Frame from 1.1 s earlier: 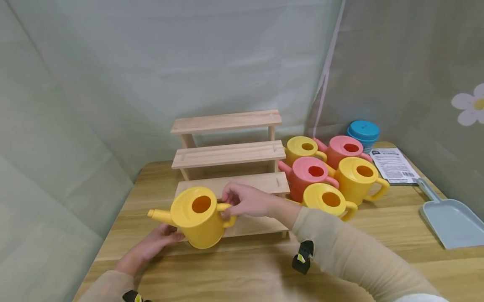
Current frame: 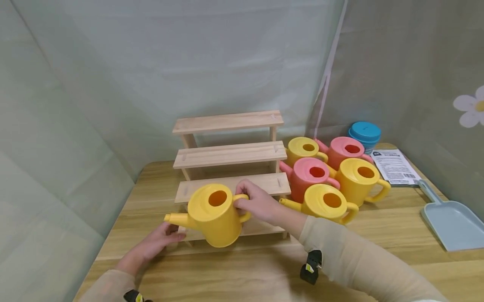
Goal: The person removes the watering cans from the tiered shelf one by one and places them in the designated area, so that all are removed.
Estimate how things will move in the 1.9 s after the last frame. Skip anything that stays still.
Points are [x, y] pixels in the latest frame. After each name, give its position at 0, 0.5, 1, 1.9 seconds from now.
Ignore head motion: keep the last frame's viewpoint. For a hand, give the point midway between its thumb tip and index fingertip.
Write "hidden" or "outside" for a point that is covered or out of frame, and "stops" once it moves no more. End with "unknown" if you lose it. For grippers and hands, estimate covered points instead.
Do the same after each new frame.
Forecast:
yellow watering can: [215, 216] [228, 209] [249, 194] [309, 160]
right hand: [228, 200] [241, 194] [266, 177] [331, 142]

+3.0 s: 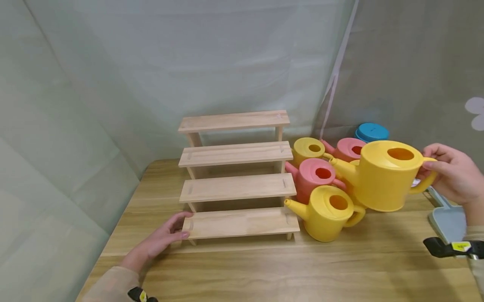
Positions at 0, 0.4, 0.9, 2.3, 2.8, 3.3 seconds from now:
yellow watering can: [386, 175] [398, 182] [399, 191] [386, 213] stops
right hand: [414, 161] [428, 169] [430, 181] [411, 210] unknown

